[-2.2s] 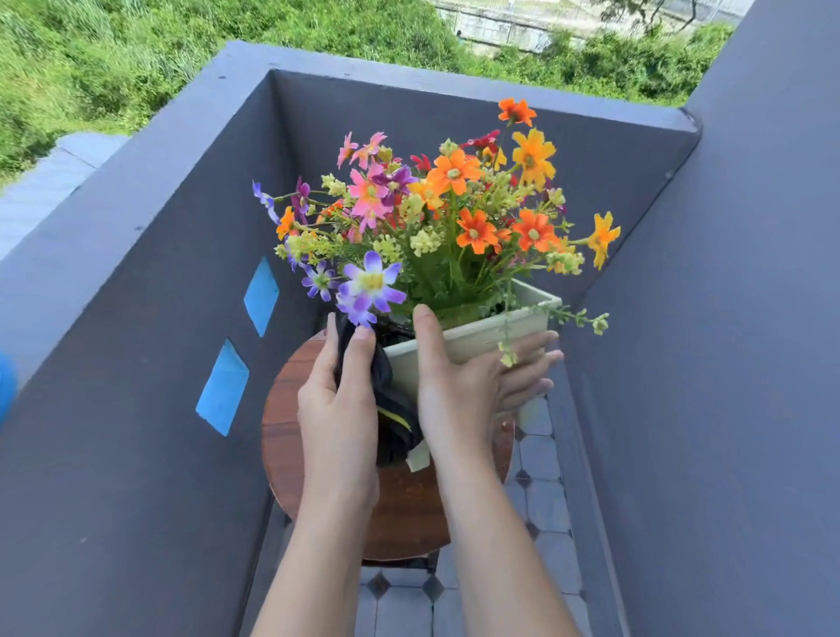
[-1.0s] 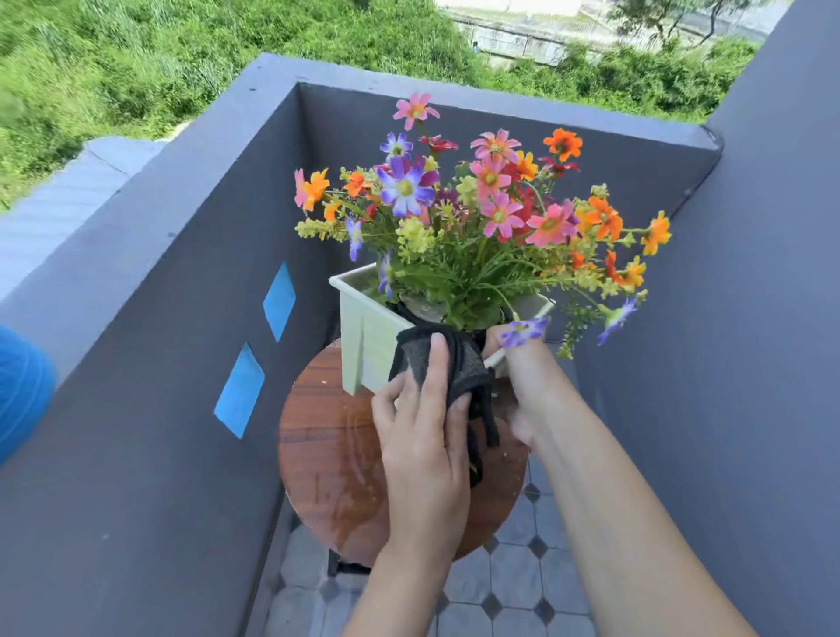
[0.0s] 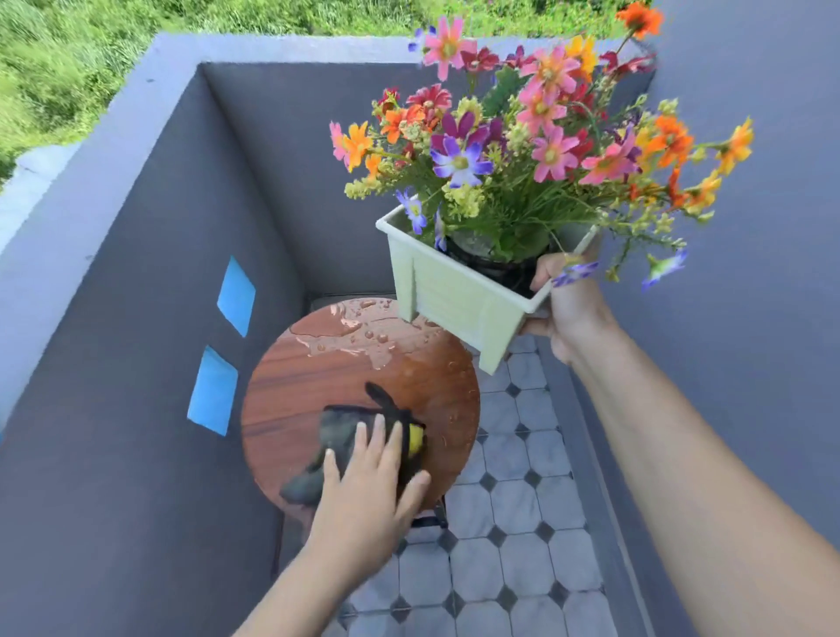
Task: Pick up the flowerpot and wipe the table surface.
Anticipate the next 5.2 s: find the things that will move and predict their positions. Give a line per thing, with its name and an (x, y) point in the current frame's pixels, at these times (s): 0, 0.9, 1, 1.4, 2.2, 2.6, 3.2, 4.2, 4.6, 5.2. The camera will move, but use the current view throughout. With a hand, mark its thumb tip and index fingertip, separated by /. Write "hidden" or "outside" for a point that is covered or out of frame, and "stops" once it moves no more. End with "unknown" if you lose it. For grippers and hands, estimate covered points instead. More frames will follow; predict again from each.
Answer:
white flowerpot with colorful flowers: (488, 239) (497, 224) (497, 219) (491, 221) (482, 225) (495, 237) (528, 231) (536, 232) (541, 230) (546, 230)
dark gray and yellow rag: (352, 444) (448, 377) (444, 353) (356, 320) (292, 417) (364, 466) (449, 452) (430, 448) (419, 437) (411, 432)
left hand: (426, 465)/(400, 415) (476, 389)/(465, 346) (467, 357)/(452, 318) (379, 307)/(343, 292) (310, 421)/(266, 414) (389, 477)/(352, 461) (482, 495)/(484, 439) (413, 420)/(424, 419) (406, 424)/(412, 394) (392, 481)/(401, 486)
right hand: (532, 276)/(545, 278) (525, 256)/(545, 254) (526, 252)/(545, 252) (519, 262)/(522, 264) (512, 259)/(534, 261) (525, 269)/(552, 269) (560, 264)/(561, 280) (568, 269)/(585, 272) (572, 265)/(589, 271) (576, 261)/(591, 265)

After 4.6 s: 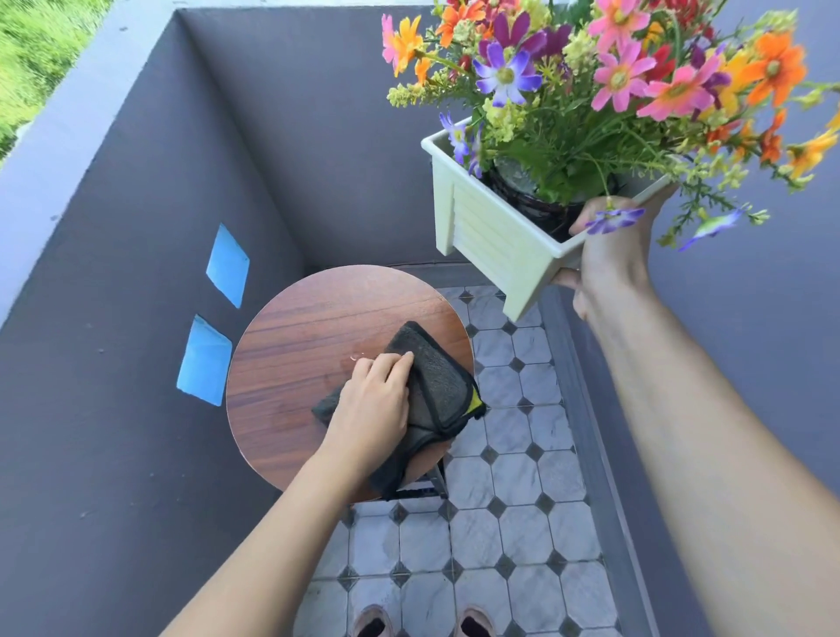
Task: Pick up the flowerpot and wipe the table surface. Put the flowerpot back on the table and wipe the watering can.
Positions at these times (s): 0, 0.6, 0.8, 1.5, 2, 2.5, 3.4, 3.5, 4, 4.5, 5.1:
white flowerpot with colorful flowers: (542, 180) (549, 180) (546, 175) (524, 177) (526, 172) (535, 168) (369, 165) (329, 194) (272, 342) (321, 380) (309, 375)
dark gray and yellow rag: (413, 405) (403, 400) (405, 403) (349, 346) (286, 419) (362, 449) (199, 295) (200, 289) (198, 390) (229, 410) (204, 432)
left hand: (399, 391)/(407, 362) (382, 448)/(392, 453) (433, 413)/(436, 379) (371, 330)/(358, 297) (314, 397)/(282, 374) (398, 507)/(379, 432) (127, 186)/(189, 244) (161, 178)/(213, 246) (198, 288)/(200, 305) (234, 336)/(235, 339) (213, 363)/(229, 361)
right hand: (576, 219)/(594, 224) (580, 214)/(597, 219) (572, 212)/(589, 222) (558, 222)/(564, 227) (563, 219)/(559, 223) (570, 215)/(595, 211) (469, 216)/(473, 204) (437, 243)/(442, 229) (399, 312)/(395, 330) (424, 358)/(440, 332) (447, 316)/(423, 316)

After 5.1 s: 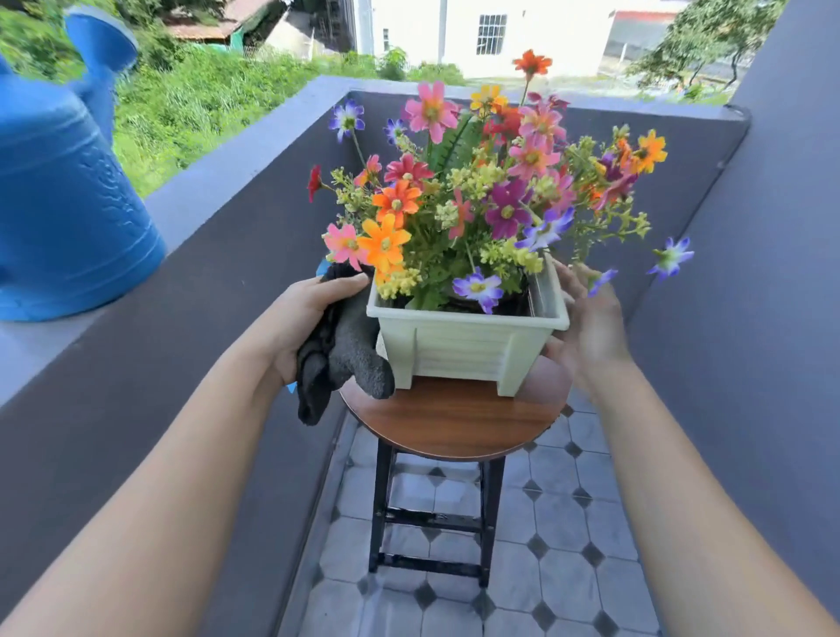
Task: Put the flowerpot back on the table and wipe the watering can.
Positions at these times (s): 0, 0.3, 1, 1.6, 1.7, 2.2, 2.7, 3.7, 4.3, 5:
white flowerpot with colorful flowers: (470, 286) (535, 244) (535, 244) (535, 244) (535, 244) (535, 244) (535, 244) (535, 244) (535, 244) hidden
dark gray and yellow rag: (341, 352) (297, 391) outside outside outside (45, 144) (95, 165) outside (824, 288) (585, 521)
blue watering can: (63, 204) (63, 204) (63, 204) (63, 204) (63, 204) (63, 204) (204, 273) (448, 39) (699, 291) (553, 503)
left hand: (370, 289)/(377, 297) (319, 327)/(323, 329) outside outside outside (13, 69)/(20, 81) (110, 73)/(58, 132) outside (824, 232)/(771, 246) (581, 503)/(572, 507)
right hand: (570, 292)/(550, 286) (469, 437)/(457, 426) outside unknown

